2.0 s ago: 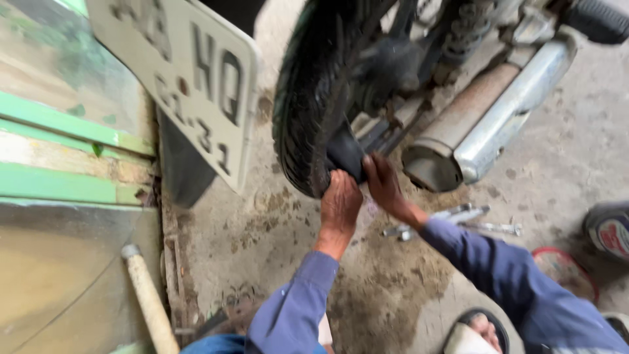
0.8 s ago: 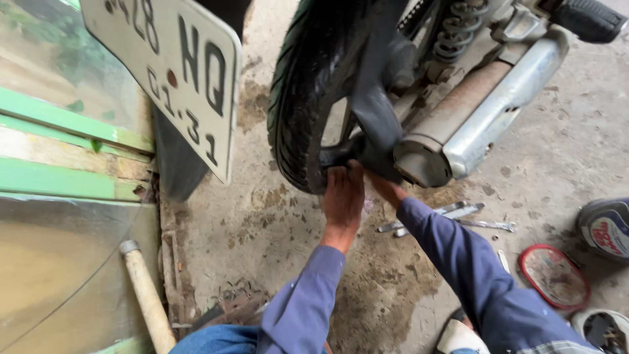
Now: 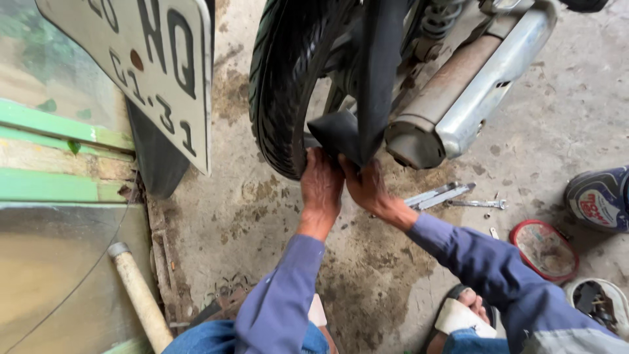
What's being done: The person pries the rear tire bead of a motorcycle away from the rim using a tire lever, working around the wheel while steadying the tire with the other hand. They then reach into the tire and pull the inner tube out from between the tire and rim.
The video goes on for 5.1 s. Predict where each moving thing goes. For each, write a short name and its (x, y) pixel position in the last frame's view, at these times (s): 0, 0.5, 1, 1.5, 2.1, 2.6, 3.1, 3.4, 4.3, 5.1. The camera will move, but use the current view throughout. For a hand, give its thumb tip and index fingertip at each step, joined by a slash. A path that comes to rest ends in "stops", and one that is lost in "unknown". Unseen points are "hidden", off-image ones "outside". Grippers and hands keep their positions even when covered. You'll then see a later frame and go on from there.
black rubber inner tube: (362, 128) (372, 115) (378, 105) (383, 63) (383, 63) (383, 63) (383, 63) (379, 59) (371, 23) outside
motorcycle wheel with black tire: (295, 84) (286, 78) (273, 85) (271, 105) (284, 97) (288, 89) (294, 79) (295, 77) (293, 77) (284, 77)
left hand: (330, 177)/(329, 156) (324, 180)/(325, 149) (359, 190)/(354, 161) (333, 177)/(327, 163) (336, 176)/(328, 157) (339, 175)/(329, 157) (349, 173)/(339, 153) (352, 177)/(346, 153) (355, 172)/(349, 152) (334, 173)/(326, 152)
right hand: (342, 158)/(343, 157) (341, 177)/(339, 143) (360, 165)/(360, 141) (338, 173)/(335, 159) (342, 168)/(336, 151) (380, 131)/(378, 124) (351, 129)/(348, 110) (339, 83)/(353, 78) (319, 109)/(345, 63) (344, 42)/(375, 5)

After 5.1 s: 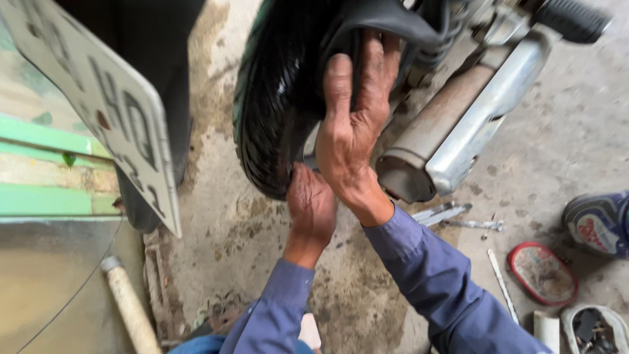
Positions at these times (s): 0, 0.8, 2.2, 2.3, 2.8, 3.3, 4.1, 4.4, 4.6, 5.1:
black rubber inner tube: (383, 22) (386, 87) stops
steel tire lever: (430, 211) (430, 211) (394, 227) (396, 229) (383, 190) (363, 159) (351, 155) (378, 163) hidden hidden
motorcycle wheel with black tire: (277, 98) (281, 110) (276, 127) (272, 128) (275, 123) (273, 124) (270, 131) (273, 129) stops
left hand: (328, 193)/(320, 173) (352, 179)/(339, 168) (344, 175)/(338, 169) (345, 176)/(340, 170) (346, 178)/(338, 168) (346, 177)/(339, 168) (346, 173)/(340, 169) (350, 176)/(342, 172) (350, 183)/(342, 174) (353, 190)/(342, 165)
right hand: (332, 75)/(363, 39) (359, 183)/(358, 161) (421, 226)/(414, 218) (422, 228)/(416, 221) (420, 222)/(408, 203) (389, 181)/(380, 163) (374, 164)/(361, 158) (417, 186)/(406, 174) (448, 198)/(436, 182) (380, 188)/(369, 168)

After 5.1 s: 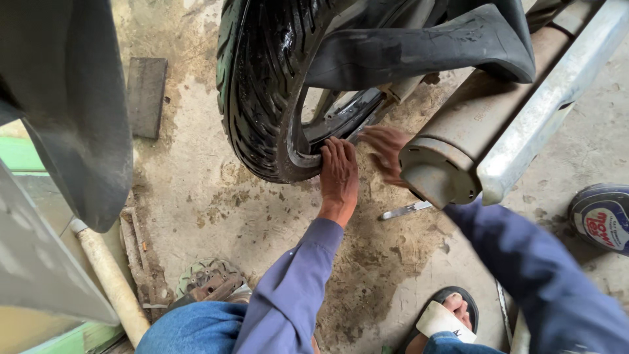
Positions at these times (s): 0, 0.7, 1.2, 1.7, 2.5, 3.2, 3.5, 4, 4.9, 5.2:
black rubber inner tube: (432, 51) (432, 51) (432, 51) (432, 51) (432, 51) (432, 51) (432, 51) (432, 51) (333, 91) (343, 86)
motorcycle wheel with black tire: (267, 88) (261, 79) (270, 84) (273, 82) (287, 85) (302, 153) (288, 93) (264, 96) (271, 94) (276, 94)
left hand: (352, 161)/(342, 133) (351, 156)/(343, 142) (351, 161)/(344, 143) (350, 173)/(345, 143) (350, 168)/(346, 143) (336, 168)/(332, 146) (354, 181)/(345, 150) (338, 163)/(328, 146) (336, 160)/(329, 145) (330, 175)/(324, 161)
right hand: (382, 161)/(372, 137) (342, 156)/(347, 142) (355, 137)/(348, 125) (347, 139)/(349, 133) (367, 108)/(371, 111) (359, 135)/(358, 114) (359, 149)/(358, 116) (344, 164)/(336, 131) (322, 139)/(322, 137) (338, 111)/(330, 110)

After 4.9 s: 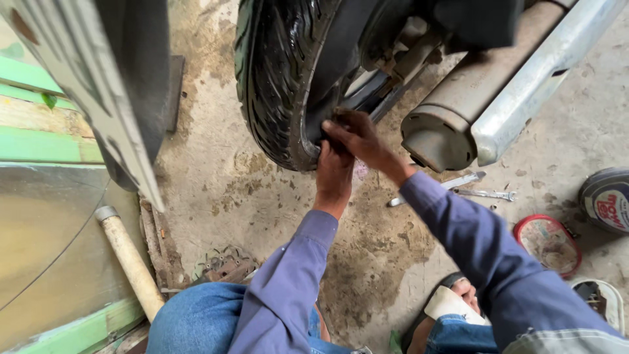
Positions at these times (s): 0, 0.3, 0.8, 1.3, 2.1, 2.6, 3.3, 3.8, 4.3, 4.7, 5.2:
black rubber inner tube: (339, 69) (349, 68) (350, 74) (365, 91) (328, 97) (337, 95) (332, 120) (325, 180) (352, 211) (529, 163) (550, 142)
motorcycle wheel with black tire: (283, 84) (274, 86) (241, 107) (252, 108) (265, 65) (267, 71) outside stops
left hand: (345, 147)/(338, 133) (339, 162)/(334, 149) (349, 159)/(347, 144) (330, 157)/(331, 136) (347, 164)/(341, 145) (329, 154)/(346, 143) (362, 152)/(353, 134) (408, 258)/(408, 236) (427, 273)/(422, 228) (430, 181)/(407, 91) (427, 121)/(426, 114)
right hand: (331, 126)/(331, 125) (346, 99)/(338, 98) (366, 102)/(358, 97) (383, 115)/(380, 116) (341, 163)/(330, 140) (390, 85)/(398, 61) (411, 143)/(414, 99) (432, 278)/(386, 168) (400, 296)/(375, 261) outside outside

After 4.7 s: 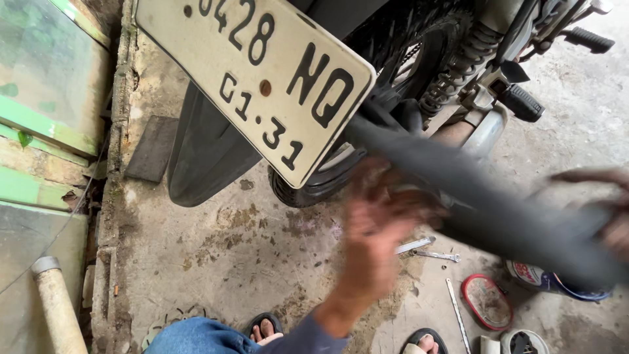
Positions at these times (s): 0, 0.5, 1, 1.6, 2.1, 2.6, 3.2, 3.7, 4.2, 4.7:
black rubber inner tube: (472, 202) (478, 206) (478, 189) (476, 148) stops
motorcycle wheel with black tire: (388, 69) (388, 69) (388, 69) (388, 69) (317, 118) (311, 132) (334, 128) (324, 126) (334, 118) (321, 122)
left hand: (420, 210)/(401, 158) (410, 179)/(407, 176) (426, 123)/(414, 120) (339, 165)/(352, 159) (312, 216)/(309, 194) (323, 218)/(318, 210) (319, 219)/(313, 214) (320, 217)/(312, 205) (322, 219)/(316, 214) (320, 227)/(314, 218)
right hand: (562, 219)/(540, 196) (547, 161)/(551, 172) (549, 162)/(536, 176) (453, 243)/(441, 231) (334, 204)/(340, 177) (331, 216)/(342, 200) (315, 233)/(314, 217) (331, 219)/(324, 200) (339, 207)/(346, 200) (339, 211)/(345, 201)

